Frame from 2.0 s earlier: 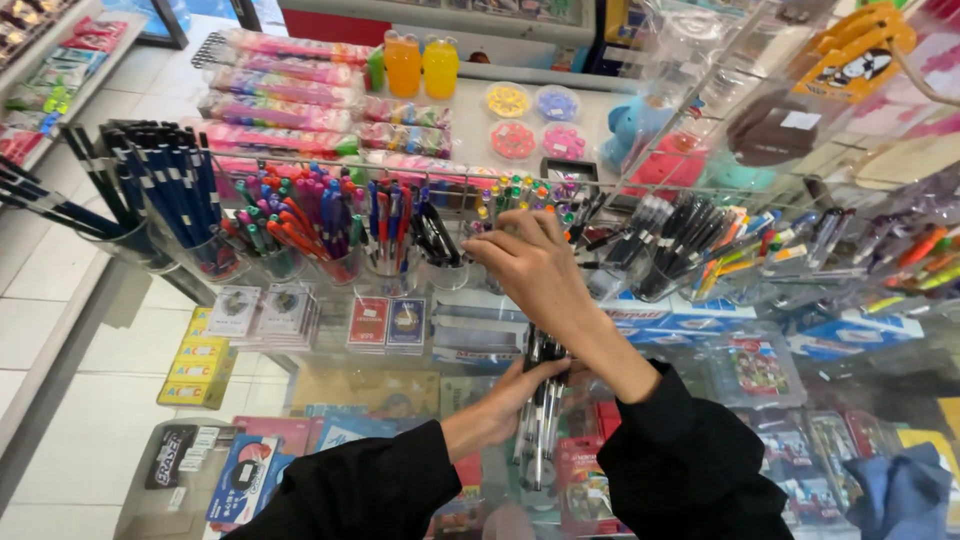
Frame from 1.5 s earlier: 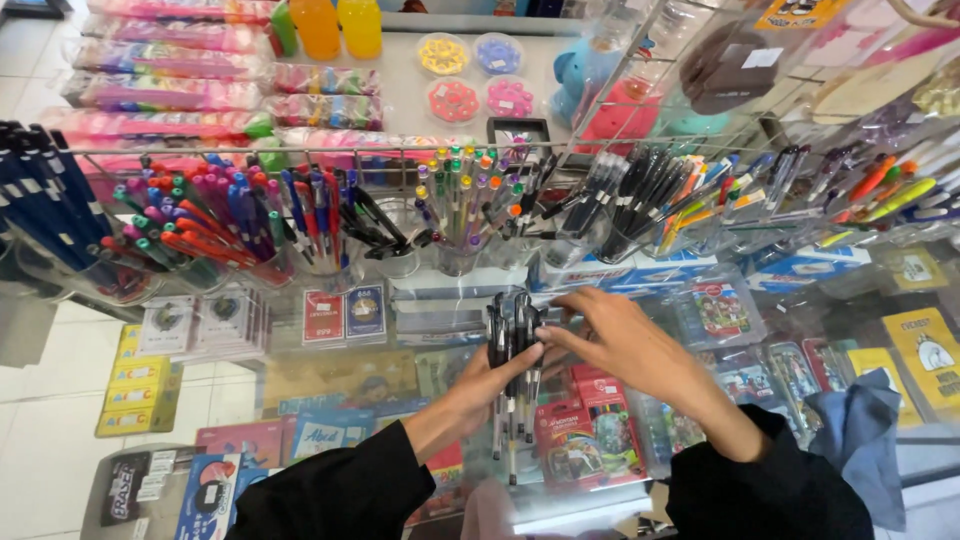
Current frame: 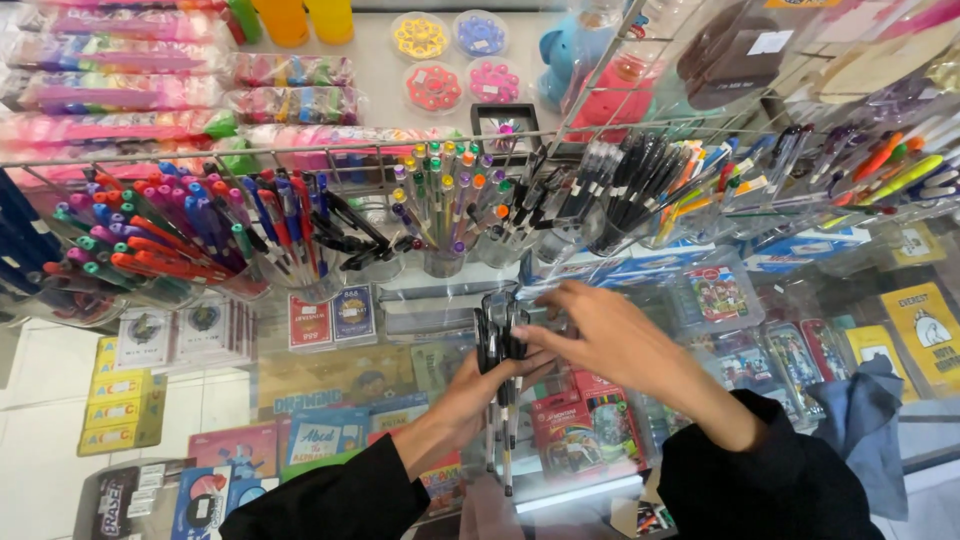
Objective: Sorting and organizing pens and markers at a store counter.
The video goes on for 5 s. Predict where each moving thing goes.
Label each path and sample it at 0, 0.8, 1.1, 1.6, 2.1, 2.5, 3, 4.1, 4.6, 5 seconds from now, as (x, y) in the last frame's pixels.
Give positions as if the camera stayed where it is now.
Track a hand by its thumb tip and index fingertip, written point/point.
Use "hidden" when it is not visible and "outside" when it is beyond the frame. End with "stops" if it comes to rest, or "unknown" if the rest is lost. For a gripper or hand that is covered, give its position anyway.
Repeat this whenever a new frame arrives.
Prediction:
bunch of black gel pens: (501, 375) (497, 380) (496, 380) (503, 386) (500, 383) (508, 383) (487, 367) (503, 375) (576, 314) (547, 179)
black gel pen: hidden (557, 210) (519, 218) hidden hidden hidden hidden hidden hidden hidden
few black-capped clear pens: hidden hidden hidden hidden hidden hidden (556, 198) (529, 201) hidden hidden
left hand: (524, 363)/(536, 340) (528, 357)/(542, 325) (525, 350)/(541, 329) (537, 361)/(554, 345) (499, 323)/(522, 306) (504, 330)/(525, 321) (462, 317)/(515, 354) (477, 331)/(505, 385) (498, 328)/(540, 365) (505, 328)/(544, 354)
right hand: (524, 336)/(545, 306) (565, 209)/(569, 189) (517, 247)/(519, 207) (518, 329)/(522, 307) (510, 358)/(505, 338) (527, 356)/(522, 334) (594, 187)/(595, 153) (504, 369)/(509, 360) (589, 303)/(590, 281) (566, 139)/(591, 113)

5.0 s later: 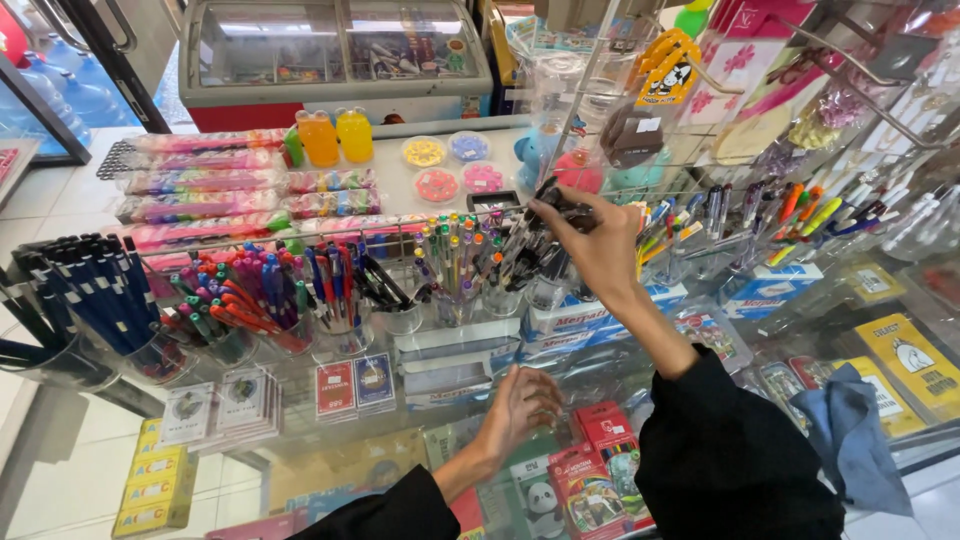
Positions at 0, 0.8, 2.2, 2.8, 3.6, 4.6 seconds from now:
bunch of black gel pens: (533, 233) (509, 261) (517, 259) hidden hidden hidden
left hand: (514, 363)/(550, 386) (513, 364)/(550, 390) (511, 368)/(543, 391) (561, 362)/(537, 312) outside outside
right hand: (542, 204)/(557, 186) (518, 246)/(520, 235) (570, 248)/(576, 205) outside/(660, 517) outside outside

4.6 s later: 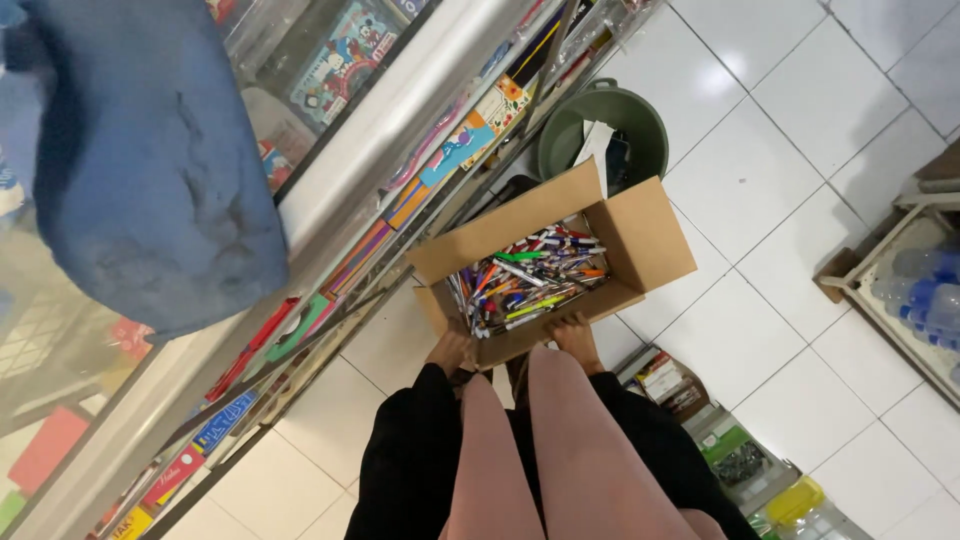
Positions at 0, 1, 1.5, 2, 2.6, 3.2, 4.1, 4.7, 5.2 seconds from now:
clear pen with black tip: hidden hidden hidden hidden (593, 274) (572, 293) (575, 294) (635, 336) (649, 352)
orange pen: hidden hidden hidden hidden hidden hidden (525, 336) (518, 335) (550, 322)
left hand: (464, 344)/(465, 341) (480, 354)/(477, 337) (480, 308)/(468, 289) (485, 306)/(494, 310) (462, 302)/(475, 311) (485, 306)/(501, 316) (526, 338)/(515, 305) (511, 332)/(506, 322) (537, 315)/(533, 315)
right hand: (541, 340)/(545, 323) (504, 327)/(499, 315) (496, 299)/(496, 290) (564, 276)/(556, 255) (557, 289)/(560, 300) (566, 298)/(564, 296) (565, 294)/(563, 289) (623, 334)/(615, 318) (613, 348)/(605, 330)

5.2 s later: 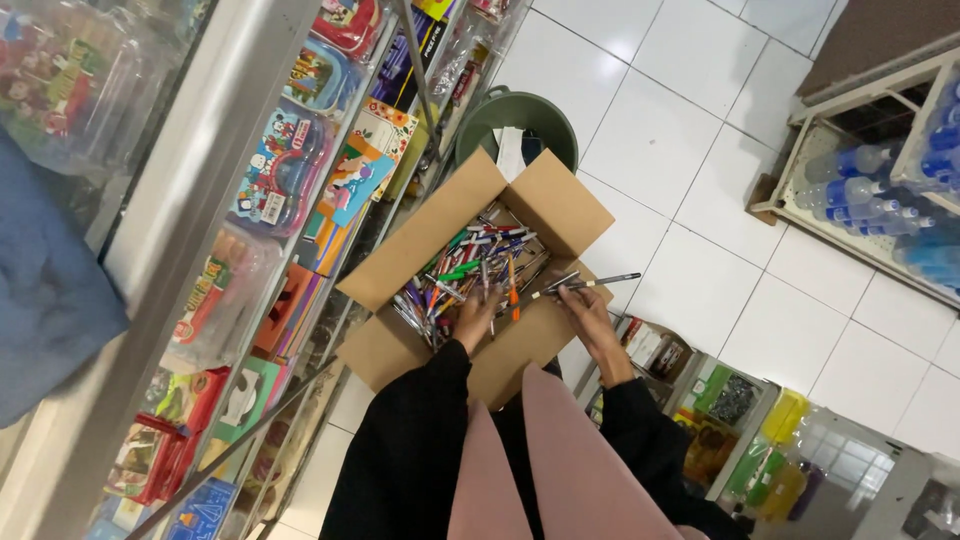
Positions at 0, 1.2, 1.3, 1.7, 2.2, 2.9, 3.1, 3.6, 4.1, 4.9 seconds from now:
bunch of clear grey pens: hidden (423, 333) (419, 335) (413, 337) (411, 338) (410, 345) (409, 346) (411, 349) (411, 343) (418, 331)
left hand: (497, 289)/(496, 292) (428, 338)/(437, 336) (422, 338)/(432, 341) (419, 335)/(426, 343) (418, 334)/(423, 340) (417, 335)/(424, 338) (415, 336)/(421, 338) (416, 339)/(421, 341) (420, 334)/(426, 339) (424, 325)/(430, 330)
right hand: (560, 289)/(551, 276) (500, 272)/(486, 215) (504, 280)/(485, 242) (499, 313)/(470, 299) (493, 250)/(492, 210) (461, 277)/(452, 260) (455, 277)/(453, 261) (480, 257)/(482, 261) (480, 257)/(466, 242) (484, 247)/(479, 240)

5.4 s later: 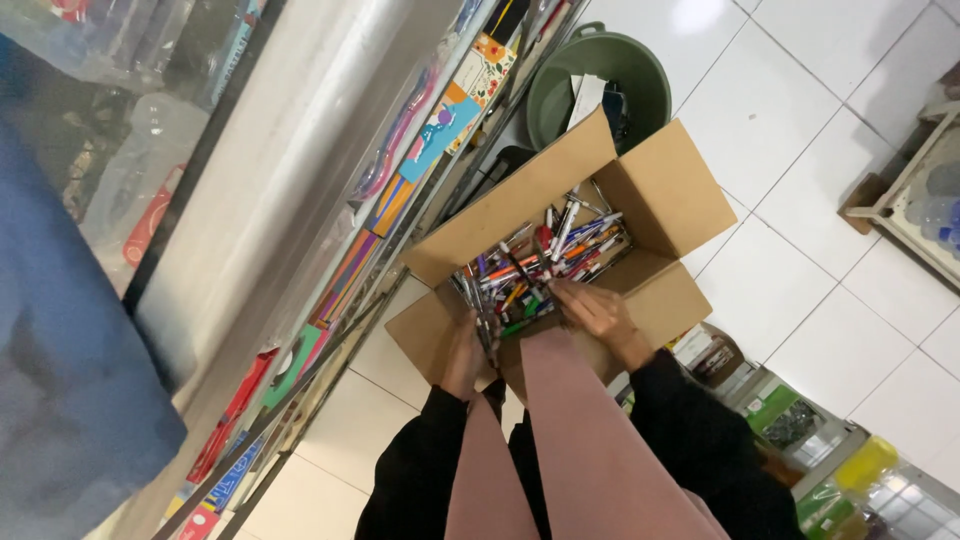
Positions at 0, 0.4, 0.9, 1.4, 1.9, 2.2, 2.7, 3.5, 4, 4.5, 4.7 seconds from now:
bunch of clear grey pens: (478, 312) (486, 321) (454, 316) (446, 320) (444, 337) (455, 335) (454, 331) (455, 340) (455, 337) (462, 334) (466, 330)
left hand: (470, 311)/(494, 312) (494, 324)/(496, 308) (467, 309)/(475, 300) (452, 314)/(461, 299) (448, 335)/(447, 326) (457, 329)/(462, 325) (461, 325)/(462, 319) (459, 335)/(456, 322) (464, 330)/(470, 326) (468, 332)/(474, 327) (473, 329)/(478, 321)
right hand: (557, 296)/(553, 285) (519, 352)/(508, 339) (499, 367)/(484, 354) (486, 374)/(468, 358) (532, 312)/(515, 277) (550, 280)/(520, 252) (595, 226)/(591, 195) (544, 263)/(524, 224) (547, 186)/(548, 168) (580, 228)/(571, 219) (585, 243)/(581, 242)

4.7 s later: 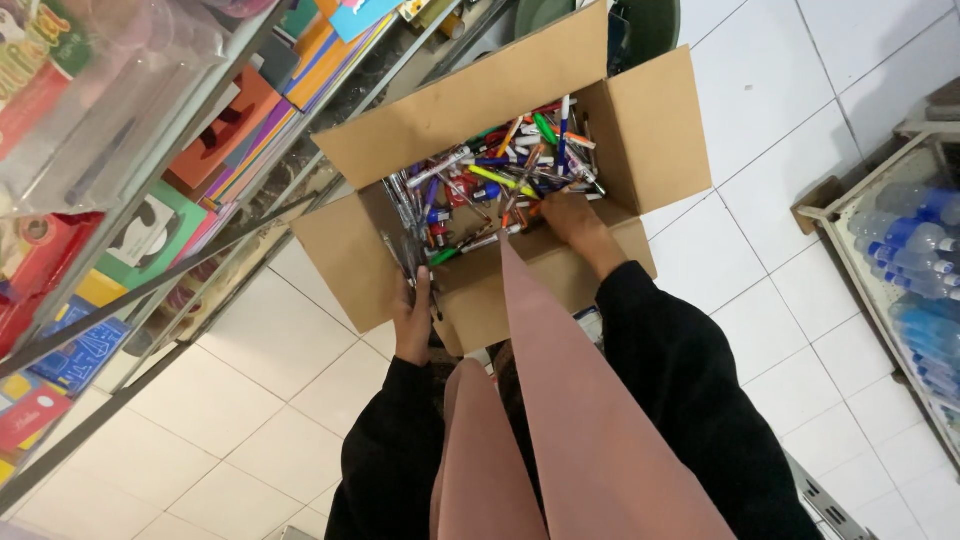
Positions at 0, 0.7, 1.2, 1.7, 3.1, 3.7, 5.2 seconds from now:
bunch of clear grey pens: (413, 270) (425, 275) (439, 285) (411, 276) (410, 273) (407, 269) (404, 263)
slim grey pen: hidden (502, 205) (445, 291) hidden hidden hidden hidden
left hand: (422, 271)/(428, 265) (428, 264)/(438, 264) (448, 259)/(450, 257) (419, 266)/(435, 271) (416, 264)/(426, 275) stops
right hand: (550, 212)/(546, 211) (543, 234)/(550, 220) (484, 314)/(485, 302) (534, 212)/(535, 162) (553, 198)/(553, 191) (486, 245)/(484, 245) (522, 197)/(506, 191)

